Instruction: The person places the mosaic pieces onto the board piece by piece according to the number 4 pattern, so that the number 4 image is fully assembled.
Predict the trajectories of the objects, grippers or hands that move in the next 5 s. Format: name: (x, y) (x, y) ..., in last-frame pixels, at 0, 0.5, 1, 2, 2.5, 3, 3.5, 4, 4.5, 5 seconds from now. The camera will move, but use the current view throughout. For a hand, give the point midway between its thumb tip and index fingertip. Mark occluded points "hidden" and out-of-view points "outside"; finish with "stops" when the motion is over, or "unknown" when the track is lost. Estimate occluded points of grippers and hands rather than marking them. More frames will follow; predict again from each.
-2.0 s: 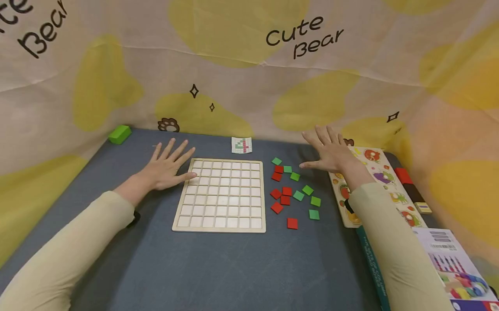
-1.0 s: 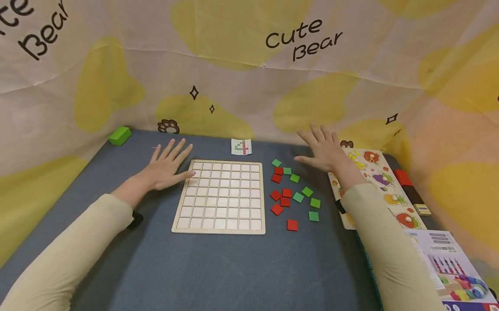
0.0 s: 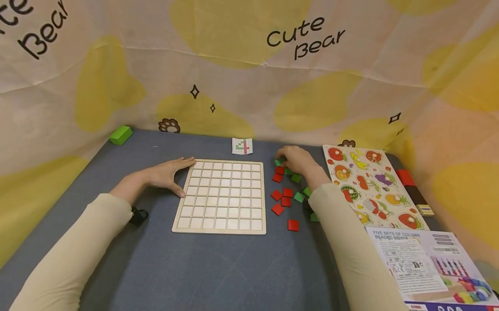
green square mosaic tile: (278, 162) (256, 159) (238, 164) stops
green square mosaic tile: (288, 171) (288, 171) (288, 171) (288, 171) (288, 171) (290, 169) (265, 155) (228, 168) (225, 172) (226, 174)
right hand: (276, 163) (254, 159) (235, 162) (275, 159) (284, 170) (287, 168) (262, 154) (226, 165) (224, 169) (228, 169)

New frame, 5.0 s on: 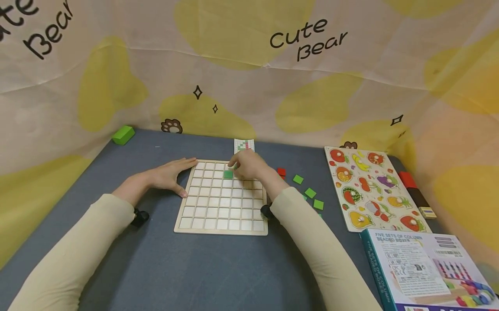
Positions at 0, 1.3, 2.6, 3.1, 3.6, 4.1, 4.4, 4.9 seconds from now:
light green square mosaic tile: (298, 180) (287, 166) (217, 182) stops
light green square mosaic tile: (310, 193) (310, 193) (310, 193) (310, 193) (310, 193) (309, 193) (310, 193) (265, 170)
right hand: (230, 169) (284, 166) (218, 179) (276, 166) (309, 187) (308, 194) (307, 191) (261, 168)

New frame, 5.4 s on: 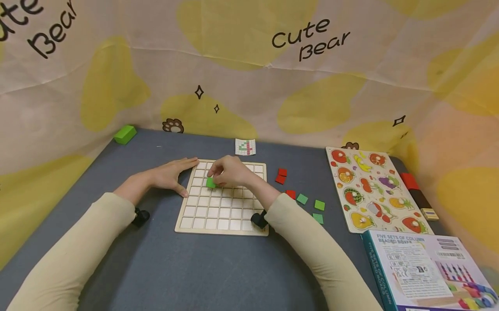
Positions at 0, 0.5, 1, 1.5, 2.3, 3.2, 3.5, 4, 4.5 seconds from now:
green square mosaic tile: (302, 199) (302, 199) (302, 199) (302, 199) (304, 197) (206, 194) (203, 198) stops
right hand: (209, 180) (204, 188) (234, 182) (300, 188) (304, 196) (205, 191) (200, 196) (208, 194) (278, 183)

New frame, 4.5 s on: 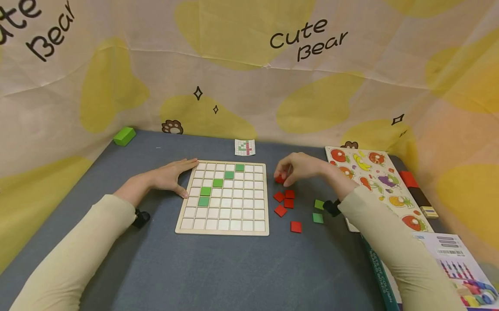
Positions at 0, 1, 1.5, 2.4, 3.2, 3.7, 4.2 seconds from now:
light green square mosaic tile: (319, 205) (319, 205) (309, 202) (220, 195) (213, 201) stops
right hand: (277, 183) (314, 202) (309, 203) (223, 193) (214, 204) (214, 203) (252, 193)

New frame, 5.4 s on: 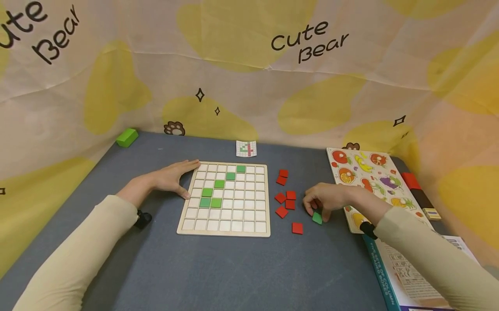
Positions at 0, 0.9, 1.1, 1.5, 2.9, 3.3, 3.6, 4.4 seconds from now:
green square mosaic tile: (317, 218) (234, 197) (228, 199) stops
red square mosaic tile: (283, 174) (283, 174) (283, 174) (283, 174) (284, 172) (275, 165) (253, 170) (240, 177)
right hand: (315, 220) (232, 195) (226, 197) (225, 200) (282, 175) (271, 165) (250, 168) (237, 174)

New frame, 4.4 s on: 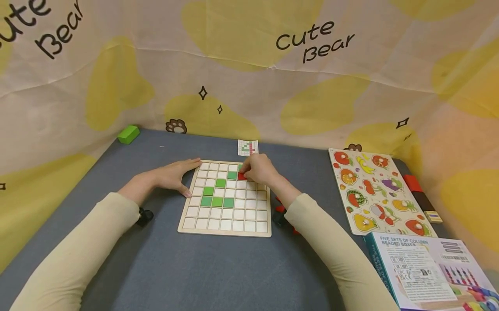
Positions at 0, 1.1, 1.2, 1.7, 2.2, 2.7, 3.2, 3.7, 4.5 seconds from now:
red square mosaic tile: hidden (283, 181) (284, 181) (280, 176) (248, 178) (241, 183) stops
right hand: (239, 173) (280, 183) (281, 183) (274, 176) (245, 175) (239, 181) (251, 180) (287, 194) (289, 186)

